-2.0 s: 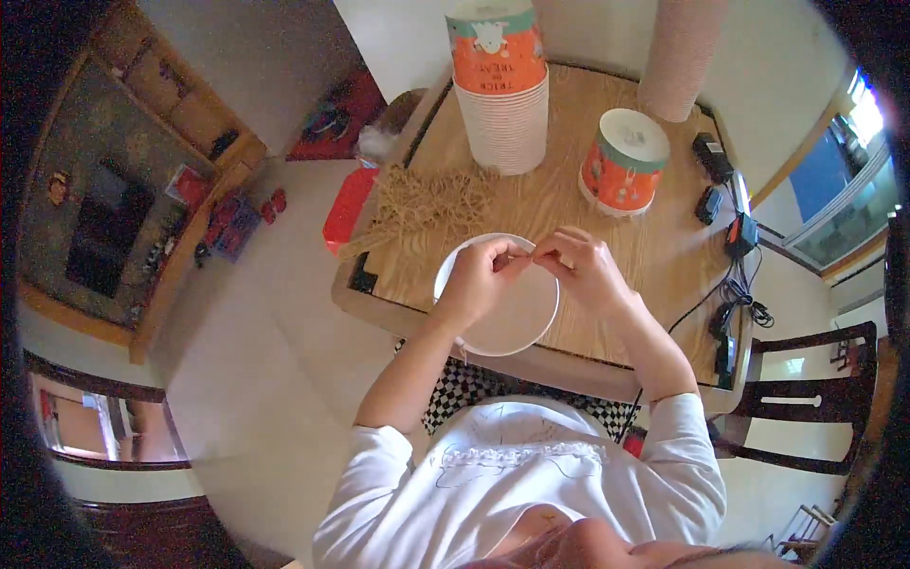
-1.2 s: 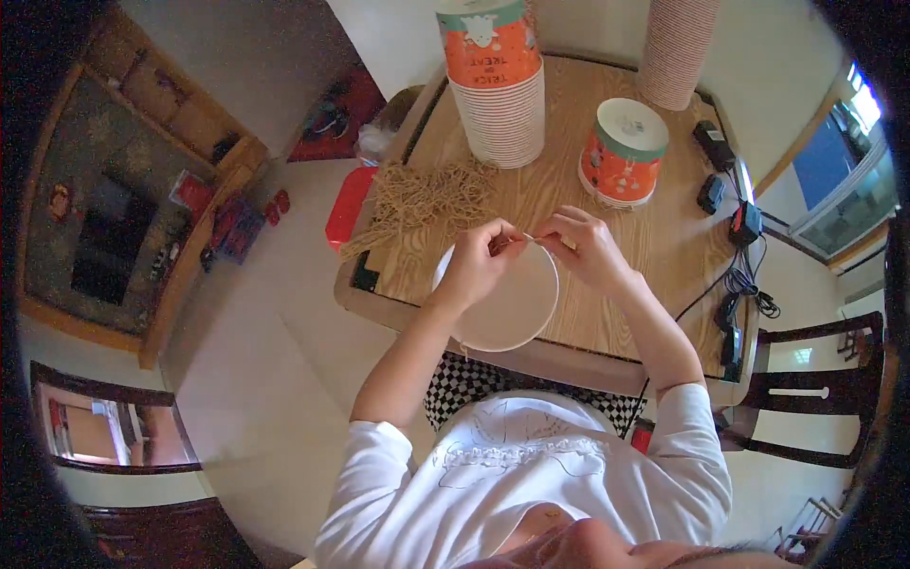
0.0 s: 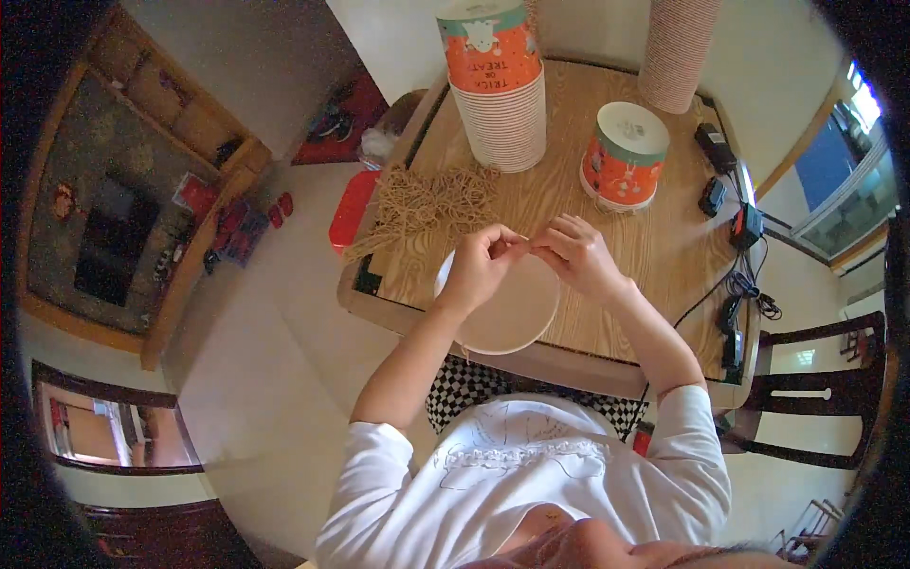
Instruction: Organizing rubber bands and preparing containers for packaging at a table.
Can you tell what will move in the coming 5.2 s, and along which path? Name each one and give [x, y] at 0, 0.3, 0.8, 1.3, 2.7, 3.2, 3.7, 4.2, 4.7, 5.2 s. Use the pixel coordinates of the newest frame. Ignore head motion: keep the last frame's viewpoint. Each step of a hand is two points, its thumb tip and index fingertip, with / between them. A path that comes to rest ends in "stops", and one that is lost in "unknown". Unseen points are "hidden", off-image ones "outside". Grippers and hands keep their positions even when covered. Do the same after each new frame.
left hand: [525, 247]/[521, 250] [526, 249]/[524, 247] [524, 246]/[524, 244] [525, 249]/[527, 246] [524, 258]/[530, 258] [530, 254]/[528, 253] [524, 253]/[525, 251] [525, 246]/[522, 245] [508, 259]/[503, 258] [511, 256]/[505, 257]
right hand: [538, 253]/[539, 243] [542, 255]/[543, 247] [542, 251]/[543, 238] [542, 256]/[541, 238] [530, 259]/[529, 250] [535, 246]/[553, 252] [535, 253]/[534, 241] [533, 241]/[539, 242] [526, 238]/[523, 235] [525, 246]/[519, 239]

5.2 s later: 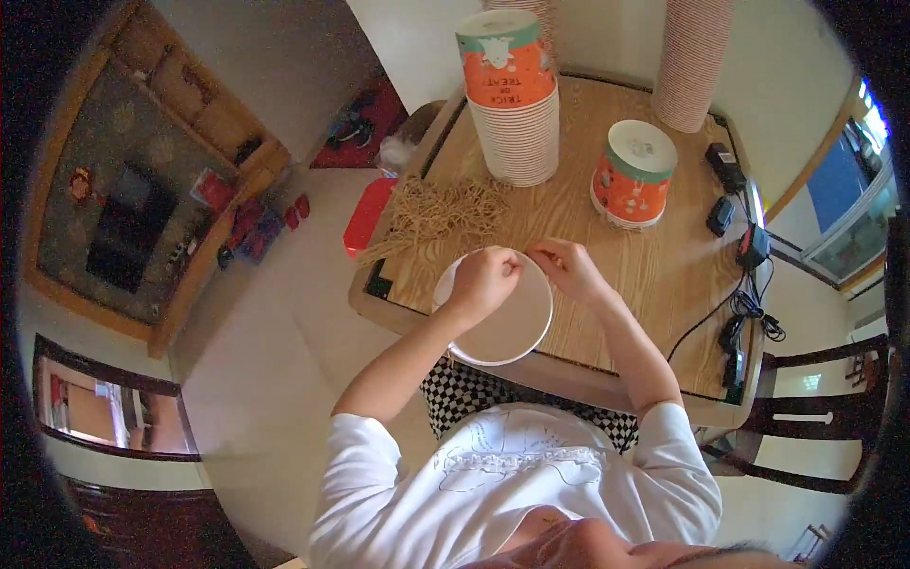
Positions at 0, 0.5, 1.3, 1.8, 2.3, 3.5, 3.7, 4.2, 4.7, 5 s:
paper bucket with white interior: [495, 307] [493, 309] [495, 311] [538, 341] [553, 348] [560, 363] stops
short piece of brown twine: [523, 257] [525, 260] [523, 259] [526, 272] [531, 279] [532, 299] stops
left hand: [518, 268]/[512, 269] [520, 271]/[514, 273] [519, 268]/[514, 259] [528, 279]/[522, 277] [530, 280]/[536, 285] [534, 302]/[534, 306] [536, 302]/[536, 307] [527, 310]/[524, 310] [536, 317]/[540, 302] [537, 312]/[535, 304]
right hand: [532, 259]/[526, 251] [535, 264]/[526, 255] [537, 266]/[532, 260] [535, 273]/[530, 267] [531, 273]/[526, 263] [530, 288]/[538, 287] [533, 289]/[540, 287] [541, 292]/[545, 284] stops

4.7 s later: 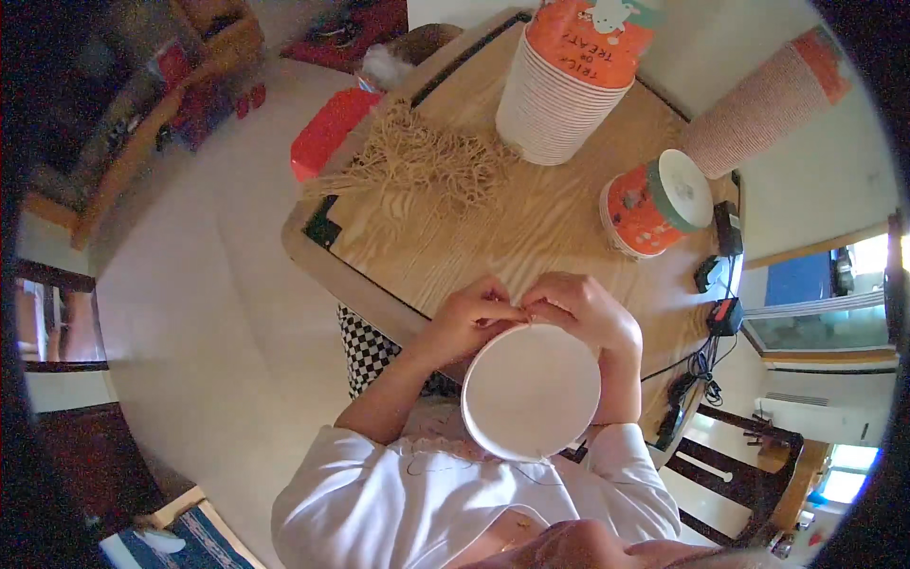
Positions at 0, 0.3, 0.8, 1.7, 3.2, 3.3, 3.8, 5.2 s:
left hand: [513, 329]/[524, 316] [518, 326]/[517, 315] [518, 328]/[513, 324] [526, 312]/[520, 311] [520, 306]/[516, 306] [520, 306]/[517, 308] [517, 294]/[524, 298] [512, 303]/[510, 292]
right hand: [531, 314]/[531, 306] [533, 313]/[536, 305] [534, 322]/[538, 314] [545, 310]/[548, 302] [537, 300]/[538, 292] [536, 302]/[538, 294] [539, 305]/[544, 298] [546, 284]/[553, 277]

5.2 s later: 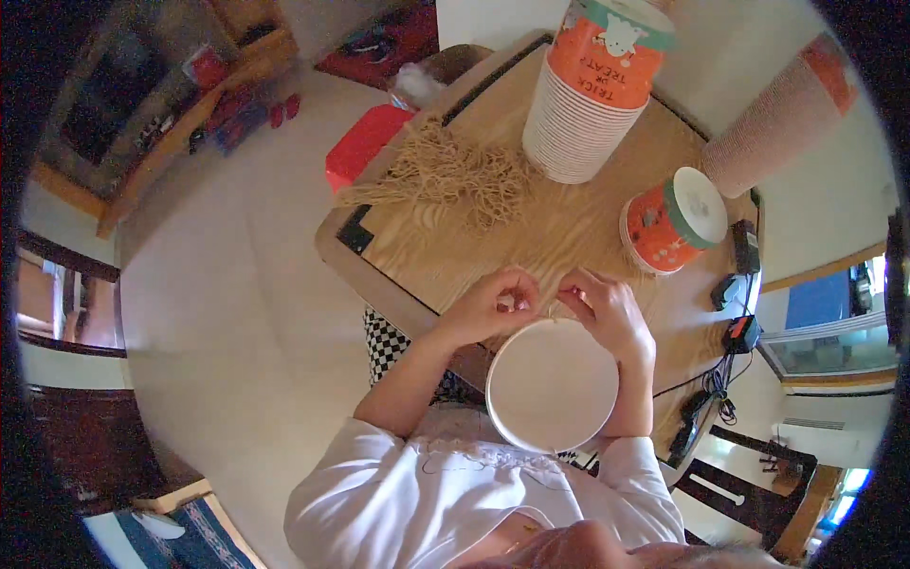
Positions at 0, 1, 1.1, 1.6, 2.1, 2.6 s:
paper bucket with white interior: [552, 384] [534, 380] [532, 385] [528, 392] [538, 400] [556, 394]
short piece of brown twine: [550, 309] [558, 313] [551, 306] [554, 310] [558, 326] [556, 326]
left hand: [532, 313]/[530, 303] [558, 319]/[569, 293] [545, 296]/[551, 289] [544, 319]/[556, 311] [552, 328]/[553, 325] [551, 311]/[556, 320]
right hand: [564, 296]/[572, 290] [560, 306]/[560, 291] [560, 305]/[561, 293] [567, 301]/[570, 294] [567, 322]/[570, 313] [567, 326]/[571, 319]

